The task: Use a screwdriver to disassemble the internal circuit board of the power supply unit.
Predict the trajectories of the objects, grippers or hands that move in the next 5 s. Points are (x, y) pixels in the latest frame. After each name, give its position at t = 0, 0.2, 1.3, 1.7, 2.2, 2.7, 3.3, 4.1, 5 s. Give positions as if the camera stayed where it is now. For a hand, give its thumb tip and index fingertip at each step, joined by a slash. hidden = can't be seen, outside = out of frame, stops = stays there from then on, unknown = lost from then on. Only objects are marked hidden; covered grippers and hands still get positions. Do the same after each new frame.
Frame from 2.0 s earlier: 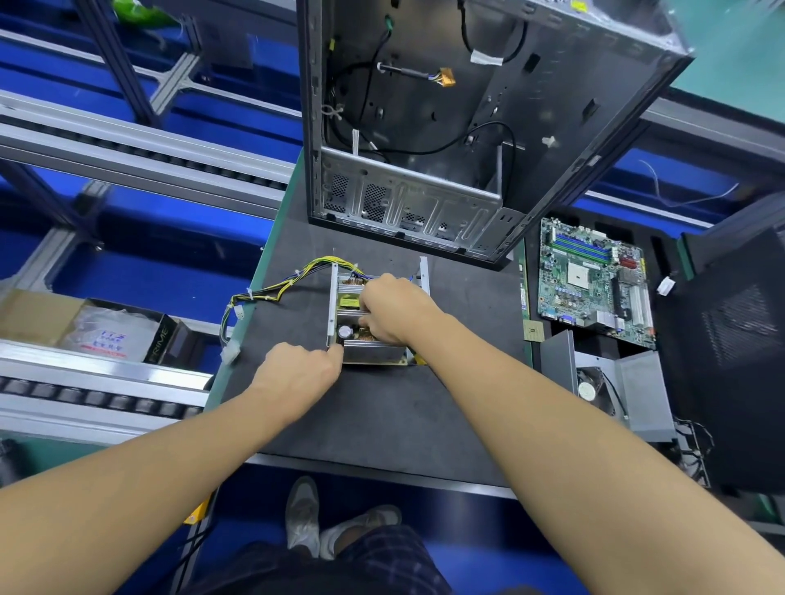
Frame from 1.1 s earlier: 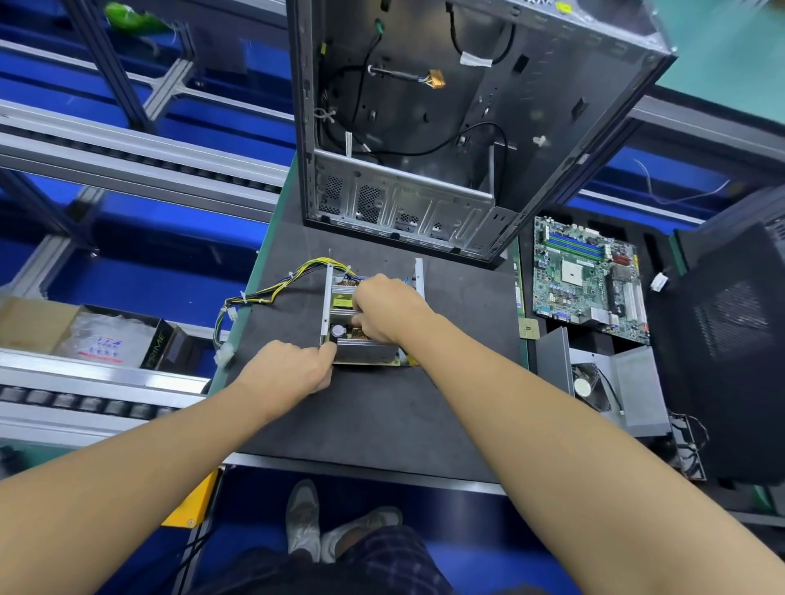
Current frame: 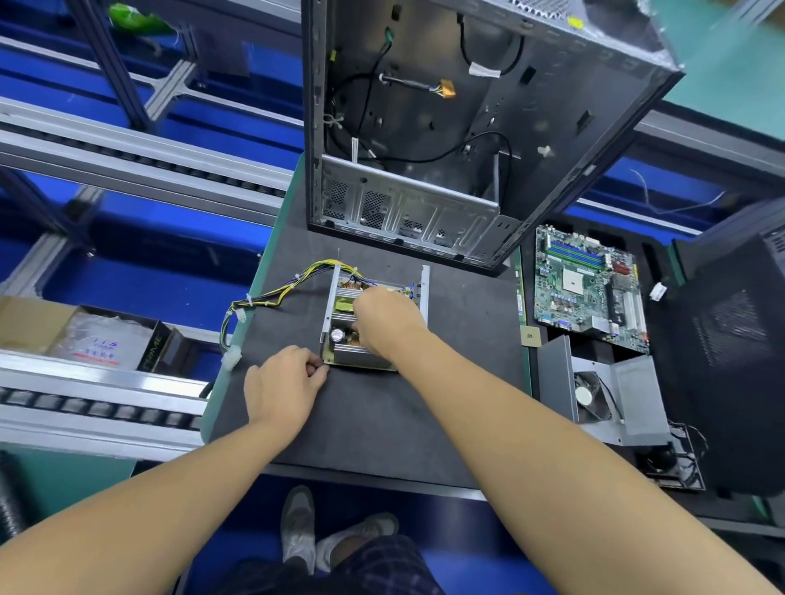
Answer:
open power supply unit with circuit board: (372, 321) (374, 321) (378, 320) (378, 320) (375, 322) (368, 322) (371, 329) (376, 342) (391, 354)
green and yellow screwdriver: (412, 369) (411, 369) (648, 358) (515, 343) hidden hidden hidden (471, 361) (483, 365)
left hand: (321, 363)/(318, 369) (335, 386)/(331, 389) (555, 445)/(559, 444) (472, 363)/(479, 376) (336, 321)/(329, 323) (325, 309)/(315, 327) (333, 304)/(320, 309) (363, 342)/(363, 335) (357, 339)/(372, 335)
right hand: (365, 321)/(369, 318) (357, 318)/(366, 310) (670, 288)/(663, 279) (451, 280)/(446, 281) (356, 322)/(369, 313) (362, 296)/(384, 303) (362, 321)/(365, 322) (432, 315)/(433, 321) (413, 338)/(435, 327)

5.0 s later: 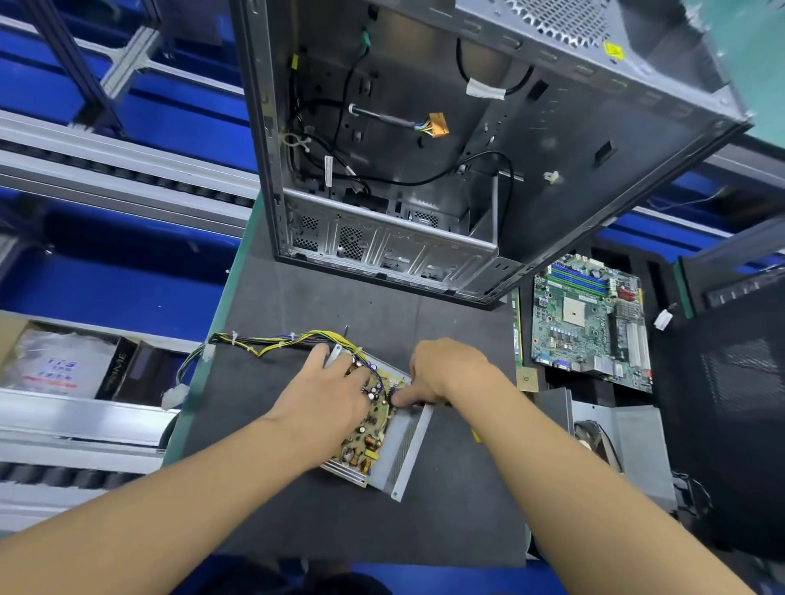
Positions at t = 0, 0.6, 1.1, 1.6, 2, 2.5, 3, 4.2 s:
open power supply unit with circuit board: (370, 423) (380, 430) (364, 426) (363, 431) (362, 439) (352, 436) (359, 440) (367, 449)
green and yellow screwdriver: (476, 434) (498, 412) (505, 404) (510, 410) (514, 418) (511, 410) (514, 440) (509, 447)
left hand: (330, 407)/(349, 397) (374, 409)/(370, 387) (400, 401)/(393, 385) (398, 413)/(388, 400) (399, 433)/(386, 397) (393, 408)/(405, 387) (393, 424)/(408, 413) (399, 428)/(411, 415)
right hand: (396, 401)/(422, 381) (426, 380)/(410, 390) (429, 377)/(428, 378) (424, 389)/(423, 389) (419, 406)/(436, 411) (424, 389)/(431, 396) (434, 406)/(428, 412) (430, 431)/(428, 423)

